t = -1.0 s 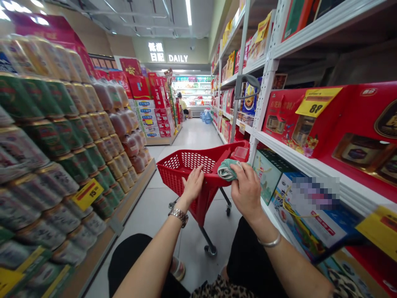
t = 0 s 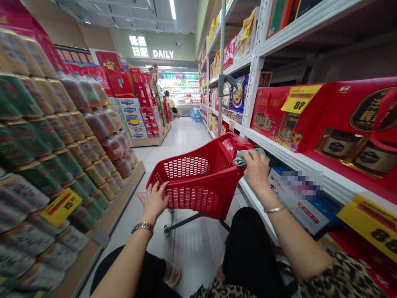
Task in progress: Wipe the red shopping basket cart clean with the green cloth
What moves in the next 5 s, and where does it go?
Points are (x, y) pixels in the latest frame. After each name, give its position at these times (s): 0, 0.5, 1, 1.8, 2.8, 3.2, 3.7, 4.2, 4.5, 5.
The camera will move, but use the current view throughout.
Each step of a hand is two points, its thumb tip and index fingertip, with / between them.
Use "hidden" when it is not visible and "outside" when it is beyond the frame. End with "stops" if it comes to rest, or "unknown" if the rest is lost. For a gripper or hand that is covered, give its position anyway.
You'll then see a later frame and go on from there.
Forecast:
red shopping basket cart: (198, 180) (201, 184) (205, 184) (203, 185) (211, 184) (206, 183) (196, 187) stops
green cloth: (246, 157) (218, 174) (184, 188) (216, 182) (175, 191) (165, 201) (221, 182) (261, 162) (260, 159) (249, 166)
left hand: (162, 195)/(162, 185) (155, 199)/(156, 196) (158, 201)/(157, 202) (161, 210)/(157, 202) (160, 217)/(152, 197) (156, 217)/(150, 199) (155, 211)/(149, 198) stops
right hand: (243, 166)/(234, 159) (216, 181)/(206, 177) (179, 196)/(172, 192) (215, 189)/(206, 184) (167, 202)/(160, 199) (157, 210)/(154, 208) (213, 188)/(208, 187) (259, 169)/(250, 162) (259, 168)/(252, 157) (249, 177)/(242, 167)

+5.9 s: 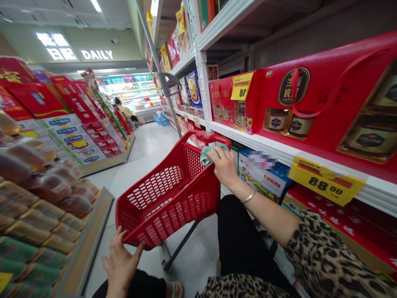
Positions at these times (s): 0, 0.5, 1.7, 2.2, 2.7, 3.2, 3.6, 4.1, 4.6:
red shopping basket cart: (172, 194) (176, 192) (189, 185) (187, 185) (183, 185) (184, 185) (187, 182) (188, 182) (184, 183)
green cloth: (210, 154) (218, 148) (155, 223) (159, 226) (196, 198) (218, 185) (184, 210) (163, 231) (203, 200)
left hand: (134, 238)/(122, 229) (138, 239)/(124, 231) (130, 264)/(132, 229) (129, 265)/(131, 228) (130, 260)/(131, 228) (133, 257)/(132, 226) (132, 261)/(131, 224) stops
right hand: (211, 162)/(201, 156) (222, 156)/(214, 147) (153, 243)/(144, 247) (157, 250)/(154, 252) (195, 212)/(191, 215) (215, 197)/(209, 201) (182, 232)/(178, 235) (162, 258)/(161, 257) (203, 215)/(199, 218)

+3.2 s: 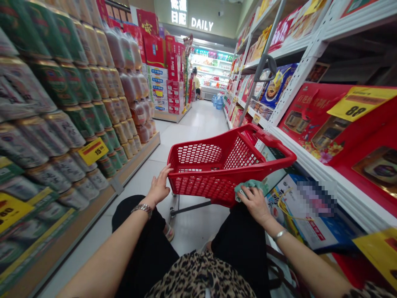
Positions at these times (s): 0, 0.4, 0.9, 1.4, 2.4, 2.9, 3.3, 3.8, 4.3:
red shopping basket cart: (218, 168) (223, 168) (224, 168) (219, 167) (210, 167) (208, 160) (201, 158) (190, 156) (189, 154)
green cloth: (249, 189) (209, 187) (185, 190) (226, 192) (267, 173) (238, 183) (226, 185) (224, 180) (204, 181)
left hand: (161, 190)/(169, 170) (159, 192)/(170, 169) (157, 192)/(170, 169) (158, 191)/(169, 169) (160, 184)/(165, 168) (162, 178)/(167, 164) (160, 178)/(165, 167) (152, 180)/(157, 172) (150, 170)/(153, 165)
right hand: (240, 197)/(232, 196) (199, 201)/(196, 201) (176, 206)/(176, 205) (219, 203)/(214, 202) (262, 181)/(262, 175) (235, 191)/(234, 180) (225, 190)/(222, 182) (222, 183)/(222, 177) (202, 186)/(201, 179)

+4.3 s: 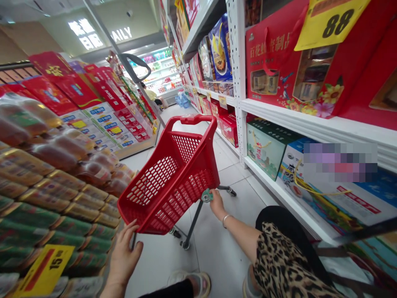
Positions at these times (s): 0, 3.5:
red shopping basket cart: (172, 182) (181, 171)
green cloth: (207, 196) (183, 180)
left hand: (133, 241)/(135, 229) (121, 177)/(132, 172)
right hand: (209, 204)/(202, 197) (185, 184)/(178, 179)

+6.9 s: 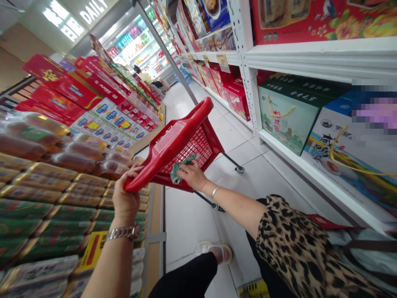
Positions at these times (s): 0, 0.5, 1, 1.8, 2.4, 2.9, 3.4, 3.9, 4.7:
red shopping basket cart: hidden hidden (179, 151) (180, 152) (180, 153) (179, 156) (172, 164) (164, 172) (141, 183)
green cloth: (179, 171) (188, 174) (220, 151) (191, 188) (192, 187) (203, 176) (209, 168) (205, 158) (210, 174)
right hand: (176, 175)/(173, 177) (183, 179)/(183, 183) (219, 156)/(214, 152) (188, 191)/(184, 192) (187, 192)/(183, 192) (200, 178)/(196, 178) (210, 168)/(205, 166) (204, 163)/(200, 154) (208, 174)/(203, 174)

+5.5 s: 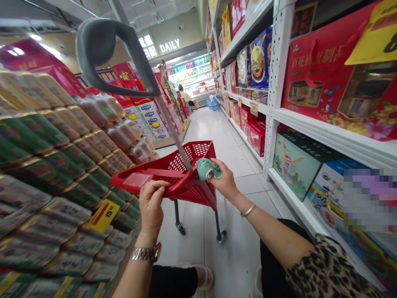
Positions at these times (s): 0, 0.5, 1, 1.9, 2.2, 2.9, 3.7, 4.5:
red shopping basket cart: (183, 175) (187, 172) (199, 176) (210, 195) (209, 199) (208, 192) stops
green cloth: (207, 169) (202, 179) (216, 186) (210, 189) (209, 197) (201, 208) (211, 199) (203, 206)
left hand: (156, 190)/(163, 188) (159, 183)/(167, 182) unknown
right hand: (204, 176)/(204, 163) (203, 188)/(195, 179) (219, 193)/(209, 186) (217, 196)/(199, 187) (213, 206)/(197, 198) (203, 215)/(188, 208) (215, 206)/(200, 195) (205, 211)/(193, 198)

